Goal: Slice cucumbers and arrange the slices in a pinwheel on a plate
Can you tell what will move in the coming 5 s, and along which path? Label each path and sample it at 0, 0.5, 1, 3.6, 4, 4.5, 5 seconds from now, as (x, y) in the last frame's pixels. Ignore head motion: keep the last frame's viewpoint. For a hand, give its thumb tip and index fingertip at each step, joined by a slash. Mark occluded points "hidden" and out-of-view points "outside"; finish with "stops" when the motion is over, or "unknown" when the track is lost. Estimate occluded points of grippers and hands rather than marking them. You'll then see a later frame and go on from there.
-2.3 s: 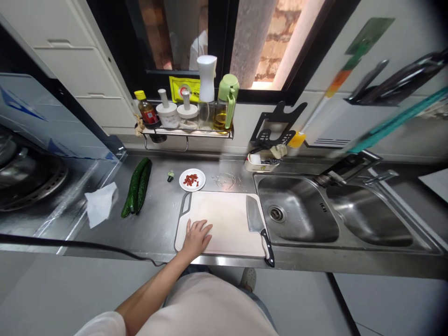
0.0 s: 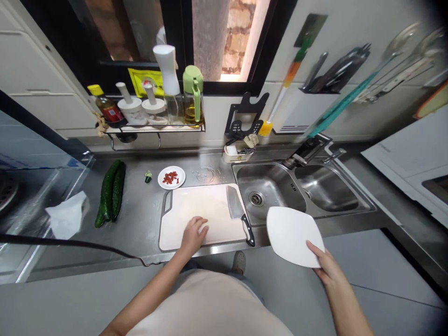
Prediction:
white squarish plate: (295, 236) (234, 197) (213, 180) (208, 172) stops
left hand: (207, 226)/(209, 221) (221, 208)/(218, 206) (200, 191)/(200, 188) unknown
right hand: (303, 242)/(303, 238) (242, 197)/(245, 194) (225, 187)/(226, 183) (219, 178)/(223, 180) (221, 175)/(225, 177) (229, 187)/(230, 186) (246, 199)/(247, 200)

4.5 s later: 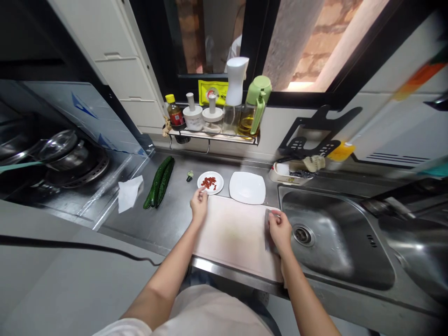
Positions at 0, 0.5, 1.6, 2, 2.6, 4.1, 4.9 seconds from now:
long curved cucumber: (158, 179) (159, 176) (184, 192) (208, 212) (211, 221) (201, 225) (201, 226)
black-handled kitchen knife: (270, 242) (270, 242) (270, 242) (270, 242) (276, 248) (276, 247) (246, 232)
left hand: (204, 191)/(203, 187) (162, 182)/(152, 178) (174, 208)/(171, 199) (193, 226)/(192, 216) (197, 233)/(198, 222) (211, 235)/(212, 226) (233, 222)/(236, 219)
right hand: (270, 213)/(270, 212) (291, 236)/(291, 237) (286, 243)/(284, 243) (281, 248)/(283, 245) (279, 249)/(284, 245) (275, 247)/(282, 249) (247, 242)/(246, 238)

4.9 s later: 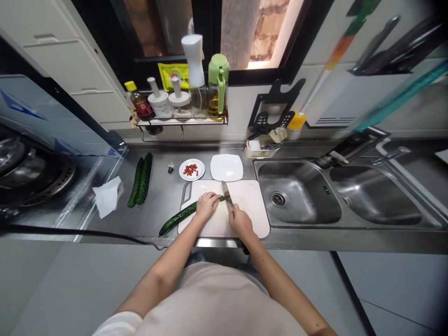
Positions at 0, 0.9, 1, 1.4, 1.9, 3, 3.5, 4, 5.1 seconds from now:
black-handled kitchen knife: (230, 203) (228, 213) (228, 215) (226, 209) (224, 204) (228, 217) (233, 223) (247, 216) (241, 211)
right hand: (233, 212)/(232, 210) (231, 223)/(229, 220) (231, 225)/(230, 222) (230, 222)/(228, 218) (227, 215)/(226, 211) (232, 229)/(230, 226) (239, 235)/(237, 233) (252, 228)/(249, 227) (247, 222)/(244, 220)

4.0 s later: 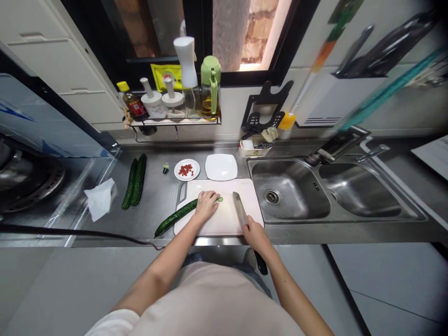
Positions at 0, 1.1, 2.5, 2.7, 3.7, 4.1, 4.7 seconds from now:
black-handled kitchen knife: (242, 214) (236, 209) (236, 209) (236, 208) (234, 207) (233, 204) (223, 201)
cucumber end piece: (220, 199) (216, 192) (160, 173) stops
left hand: (217, 203)/(220, 197) (216, 193)/(217, 189) (160, 176)/(158, 174) (160, 176)/(156, 173) (214, 197)/(215, 195) stops
right hand: (247, 225)/(244, 224) (241, 219)/(239, 218) (241, 219)/(240, 218) (241, 219)/(239, 218) (239, 219)/(238, 217) (237, 214)/(237, 214) (226, 210)/(225, 209)

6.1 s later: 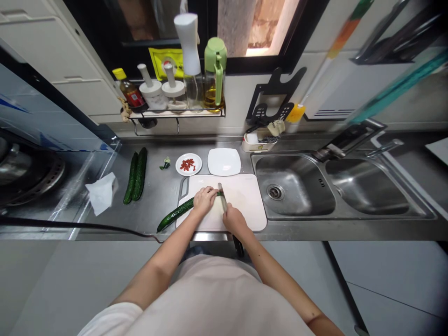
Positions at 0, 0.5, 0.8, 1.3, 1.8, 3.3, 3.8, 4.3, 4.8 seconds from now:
black-handled kitchen knife: (224, 202) (221, 194) (224, 203) (222, 198) (221, 194) (220, 195) (224, 209) (234, 218) (242, 206)
right hand: (228, 212)/(226, 210) (224, 204)/(223, 201) (227, 214)/(226, 212) (225, 208)/(224, 205) (223, 205)/(223, 199) (222, 205)/(222, 201) (227, 220)/(226, 217) (240, 229)/(237, 229) (247, 218)/(245, 217)

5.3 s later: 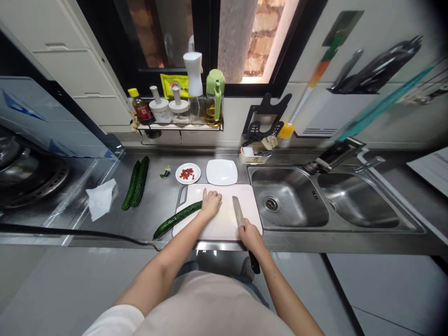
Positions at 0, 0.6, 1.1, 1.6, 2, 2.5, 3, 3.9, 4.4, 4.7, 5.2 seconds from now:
black-handled kitchen knife: (239, 215) (240, 215) (240, 215) (240, 215) (240, 215) (240, 215) (239, 215) (226, 205) (220, 205) (220, 205) (221, 211)
thin cucumber slice: (220, 198) (194, 189) stops
left hand: (220, 202)/(221, 201) (195, 189)/(193, 187) (189, 188)/(190, 187) (191, 190)/(190, 189) (191, 190)/(190, 188) (201, 195)/(201, 192) (213, 200)/(216, 199) stops
right hand: (243, 226)/(242, 225) (244, 225)/(242, 225) (243, 225)/(242, 225) (243, 226)/(241, 225) (243, 225)/(241, 225) (243, 225)/(241, 225) (243, 225)/(241, 225) (228, 214)/(227, 213) (223, 214)/(222, 212) (222, 215)/(222, 213) (224, 223)/(223, 221)

